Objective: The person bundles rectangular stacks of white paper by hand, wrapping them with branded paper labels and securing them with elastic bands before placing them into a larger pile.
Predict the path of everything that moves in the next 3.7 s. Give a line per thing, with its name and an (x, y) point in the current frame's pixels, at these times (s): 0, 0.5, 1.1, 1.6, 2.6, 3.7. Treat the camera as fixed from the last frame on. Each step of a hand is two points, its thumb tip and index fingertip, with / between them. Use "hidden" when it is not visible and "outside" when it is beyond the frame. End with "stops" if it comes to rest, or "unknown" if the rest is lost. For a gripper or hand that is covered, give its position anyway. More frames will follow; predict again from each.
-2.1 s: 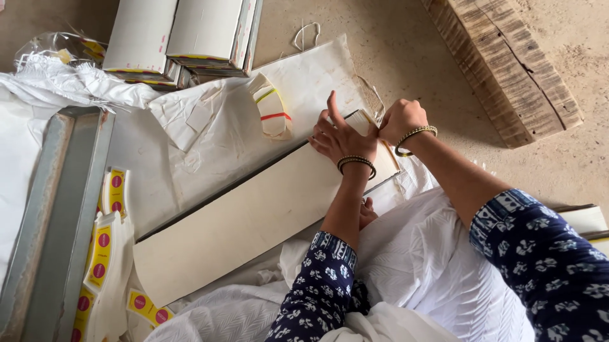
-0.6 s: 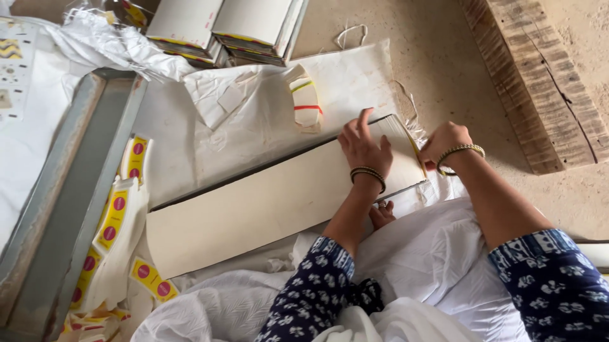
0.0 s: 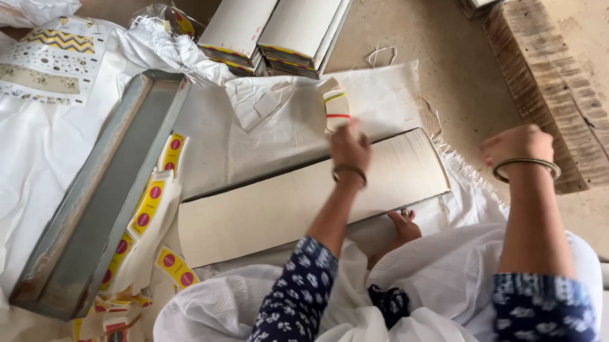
label bundle with red and green elastic bands: (336, 107) (367, 67) (412, 102) (432, 125) (412, 125) (426, 121)
left hand: (369, 134)/(358, 122) (379, 92)/(369, 54) (416, 112)/(422, 85) (431, 138)/(444, 111) (415, 126)/(430, 98) (428, 143)/(440, 116)
right hand: (471, 156)/(479, 159) (513, 77)/(509, 75) (557, 59)/(548, 61) (569, 55)/(560, 59) outside/(601, 72) (577, 62)/(568, 66)

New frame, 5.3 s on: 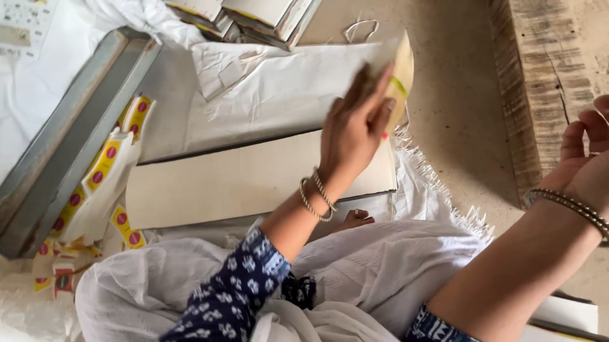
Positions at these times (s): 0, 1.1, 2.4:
long metal tray packed with white paper: (262, 181) (262, 181) (245, 181)
label bundle with red and green elastic bands: (392, 87) (417, 165) (445, 59)
left hand: (389, 105)/(387, 69) (403, 193)/(431, 178) (119, 182)/(121, 187)
right hand: outside (604, 85)/(595, 83) (405, 145)/(406, 134)

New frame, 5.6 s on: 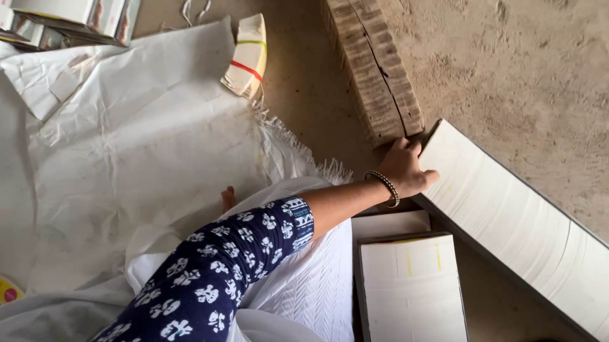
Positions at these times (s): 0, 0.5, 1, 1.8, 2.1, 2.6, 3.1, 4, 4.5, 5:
long metal tray packed with white paper: (528, 226) (514, 220) (453, 193) stops
label bundle with red and green elastic bands: (247, 57) (247, 57) (247, 57) (247, 57) (243, 98) (129, 159) outside stops
left hand: (431, 176)/(417, 155) (433, 185)/(432, 132) (424, 203)/(444, 176) (88, 277)/(90, 266) (117, 269)/(123, 262) (132, 275)/(140, 262) (125, 277)/(133, 258) (176, 157)/(175, 163) outside (236, 2)/(236, 4)

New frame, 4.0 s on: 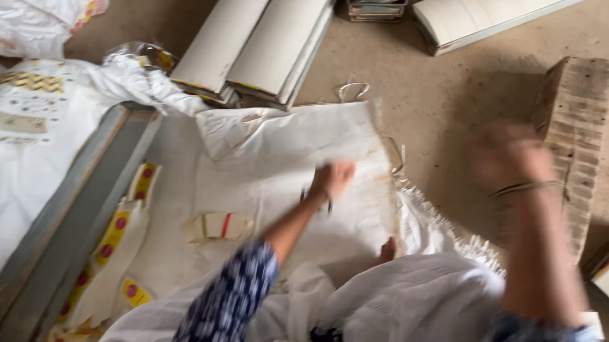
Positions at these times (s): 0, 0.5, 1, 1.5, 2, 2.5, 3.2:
long metal tray packed with white paper: (490, 16) (415, 41) (444, 56) (459, 65) (480, 74) (444, 96) (370, 181)
left hand: (352, 171)/(348, 176) (396, 26)/(394, 40) (434, 55)/(431, 56) (421, 34)/(414, 48) (420, 37)/(408, 51) (337, 110)/(336, 142) (237, 231)/(229, 236)

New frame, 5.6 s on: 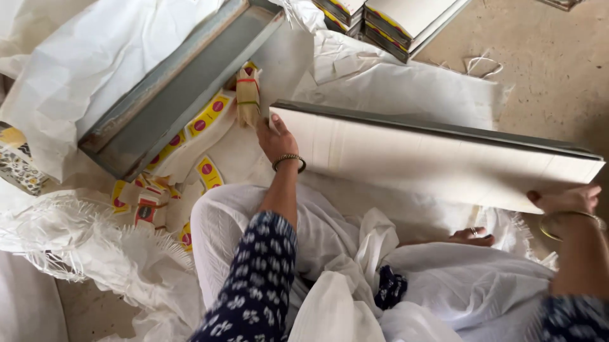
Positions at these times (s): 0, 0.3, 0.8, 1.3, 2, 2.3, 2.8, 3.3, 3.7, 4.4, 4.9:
long metal tray packed with white paper: (433, 157) (428, 169) (418, 166) (444, 174) (485, 179) (418, 173) (430, 190) (452, 167) (468, 161) (517, 159) (512, 162)
left hand: (275, 114)/(266, 115) (286, 117)/(269, 121) (363, 124)/(347, 103) (582, 196)/(577, 146) (571, 186)/(587, 133) (569, 182)/(564, 147) (280, 140)/(264, 146) (307, 149)/(284, 163) (317, 148)/(314, 175) (402, 159)/(397, 155) (424, 167)/(398, 167)

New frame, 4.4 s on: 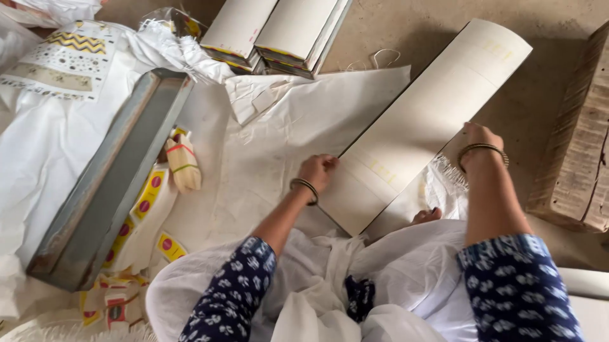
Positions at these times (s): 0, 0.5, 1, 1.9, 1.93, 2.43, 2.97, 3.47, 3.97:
long metal tray packed with white paper: (423, 125) (414, 130) (379, 163) (447, 189) (451, 188) (457, 199) (465, 191) (454, 231) (382, 198)
left hand: (333, 163)/(330, 161) (346, 164)/(328, 172) (344, 213)/(324, 223) (398, 260)/(407, 272) (397, 253)/(406, 267) (358, 81)/(366, 101) (384, 54)/(379, 86) (304, 105)/(315, 130) (229, 219)/(258, 223)
right hand: (464, 122)/(465, 128) (441, 102)/(456, 124) (400, 132)/(406, 137) (473, 205)/(489, 228) (480, 207)/(497, 232) (528, 278)/(535, 290) outside outside unknown

